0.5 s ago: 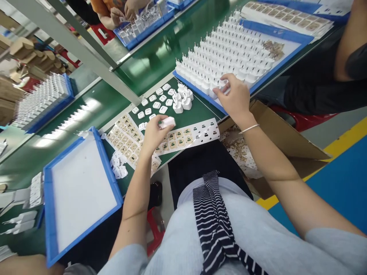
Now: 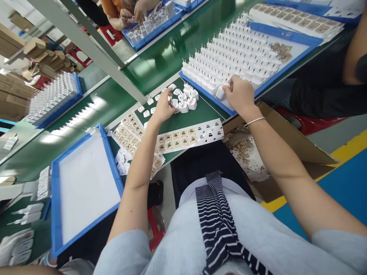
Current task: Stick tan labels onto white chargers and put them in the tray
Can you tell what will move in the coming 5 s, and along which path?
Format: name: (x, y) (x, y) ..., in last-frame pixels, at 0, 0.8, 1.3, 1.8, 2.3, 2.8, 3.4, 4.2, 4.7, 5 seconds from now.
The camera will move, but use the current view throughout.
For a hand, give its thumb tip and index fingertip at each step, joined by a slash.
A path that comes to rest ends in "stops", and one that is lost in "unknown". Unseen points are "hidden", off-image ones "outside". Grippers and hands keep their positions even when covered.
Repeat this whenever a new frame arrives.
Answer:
white charger: (171, 100) (176, 106) stops
white charger: (221, 92) (189, 148) (190, 150) (190, 150) (189, 150) (188, 150) (173, 152) (169, 162) stops
tan label: hidden hidden hidden hidden (199, 139) (196, 137) (199, 141) (179, 162) (182, 163) (183, 163)
left hand: (180, 112)/(173, 91) (191, 153)/(188, 144) (193, 155)/(191, 146) (194, 154)/(192, 145) (193, 154)/(192, 146) (192, 154)/(191, 146) (181, 156)/(178, 150) (183, 172)/(180, 157) (184, 174)/(182, 157) (185, 175)/(182, 158)
right hand: (225, 87)/(227, 86) (200, 142)/(196, 140) (199, 140)/(199, 143) (199, 143)/(198, 144) (199, 141)/(200, 142) (196, 134)/(202, 133) (199, 145)/(204, 144) (176, 157)/(189, 159) (179, 157)/(191, 161) (180, 158)/(192, 161)

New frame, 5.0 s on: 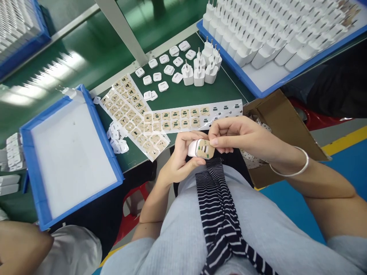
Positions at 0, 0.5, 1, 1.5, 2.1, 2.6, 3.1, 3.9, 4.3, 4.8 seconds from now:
white charger: (197, 148) (197, 149) (198, 150) (199, 149) (193, 144) (193, 145) (184, 115) (190, 83) stops
white charger: hidden hidden hidden hidden (246, 54) (246, 54) (270, 52) (249, 87) (199, 112) (207, 137)
tan label: (205, 149) (205, 150) (206, 151) (206, 151) (193, 144) (193, 145) hidden hidden hidden hidden
left hand: (206, 163)/(201, 142) (206, 163)/(202, 143) (208, 167)/(203, 143) (202, 155)/(209, 145) (204, 140)/(195, 141) (202, 145)/(195, 134) (183, 103)/(190, 110) (197, 96)/(186, 64) (198, 121)/(195, 111) (207, 144)/(207, 133)
right hand: (205, 143)/(217, 147) (205, 146)/(218, 148) (206, 150)/(219, 149) (206, 147)/(222, 148) (208, 140)/(216, 149) (218, 135)/(223, 143) (261, 55)/(265, 51) (250, 77)/(248, 90) (209, 106)/(207, 109) (208, 111)/(208, 114)

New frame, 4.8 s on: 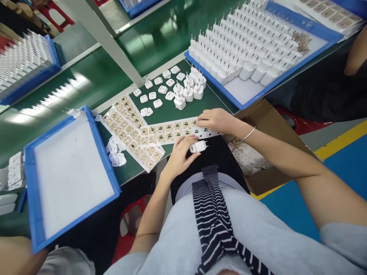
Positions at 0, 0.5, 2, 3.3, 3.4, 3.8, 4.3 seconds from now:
white charger: (198, 147) (197, 147) (175, 144) (197, 158) (197, 158) (192, 158) (188, 158)
tan label: hidden hidden hidden (200, 144) (200, 144) (207, 133) (203, 152)
left hand: (200, 153)/(200, 143) (201, 153)/(200, 142) (169, 143)/(183, 135) (196, 164)/(199, 150) (197, 164)/(199, 151) (196, 161)/(194, 149) (197, 171)/(191, 148)
right hand: (199, 124)/(200, 126) (202, 123)/(203, 124) (206, 132)/(204, 132) (203, 147)/(204, 146) (202, 147)/(204, 147) (211, 135)/(214, 138) (206, 152)/(211, 155)

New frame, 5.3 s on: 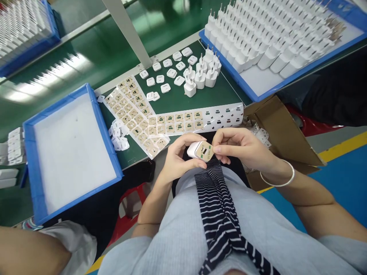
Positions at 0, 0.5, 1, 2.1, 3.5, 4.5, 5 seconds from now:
white charger: (197, 150) (198, 151) (198, 151) (198, 151) (177, 103) (179, 87) (179, 87)
white charger: hidden hidden hidden hidden hidden (199, 125) (192, 141)
tan label: (205, 151) (205, 151) (206, 152) (205, 152) (178, 100) hidden hidden
left hand: (208, 172)/(204, 143) (209, 172)/(205, 143) (210, 173)/(206, 143) (209, 172)/(205, 143) (182, 101)/(175, 100) (197, 130)/(191, 120) (196, 147)/(194, 138)
right hand: (211, 154)/(219, 154) (211, 152)/(219, 154) (211, 157)/(220, 155) (206, 158)/(221, 157) (252, 76)/(255, 76) (206, 123)/(207, 124) (204, 128)/(200, 129)

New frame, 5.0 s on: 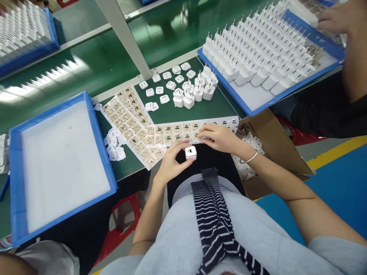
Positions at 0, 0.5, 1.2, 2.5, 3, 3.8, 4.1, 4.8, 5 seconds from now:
white charger: (191, 153) (191, 152) (190, 151) (193, 163) (193, 164) (194, 165) (194, 165) (190, 162) (193, 153)
tan label: hidden hidden (206, 134) (199, 163) (199, 164) (200, 165) (200, 165) (190, 163) (193, 153)
left hand: (195, 158)/(194, 149) (195, 157)/(194, 149) (194, 158)/(190, 146) (201, 179)/(200, 154) (201, 181)/(202, 156) (203, 182)/(203, 157) (204, 182)/(204, 158) (189, 151)/(194, 158) (196, 153)/(195, 149)
right hand: (202, 139)/(199, 140) (202, 136)/(201, 140) (209, 131)/(212, 132) (201, 159)/(210, 160) (201, 161)/(211, 160) (203, 164)/(212, 161) (202, 164)/(211, 162) (189, 167)/(202, 162) (190, 163)/(203, 154)

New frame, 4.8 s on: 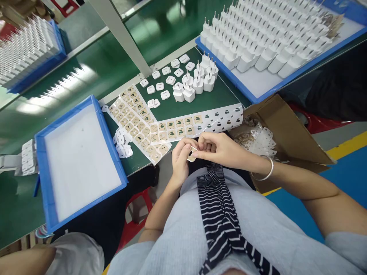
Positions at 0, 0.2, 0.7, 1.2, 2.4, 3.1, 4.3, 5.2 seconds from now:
white charger: (192, 154) (194, 145) (169, 106) (169, 100) stops
white charger: hidden hidden hidden hidden hidden hidden (226, 78) (196, 161)
tan label: (192, 155) (194, 145) hidden hidden hidden hidden hidden hidden
tan label: hidden hidden hidden hidden (202, 124) (215, 112) (248, 124) (203, 158)
left hand: (189, 144)/(196, 150) (197, 144)/(197, 141) (173, 109)/(168, 93) (194, 123)/(187, 113) (196, 138)/(200, 131) (200, 122)/(198, 111) (219, 75)/(229, 70) (198, 176)/(195, 153)
right hand: (191, 158)/(204, 154) (192, 155)/(205, 146) (218, 134)/(221, 132) (202, 121)/(197, 118) (203, 124)/(204, 127) (219, 112)/(223, 111) (249, 129)/(248, 129) (206, 152)/(216, 157)

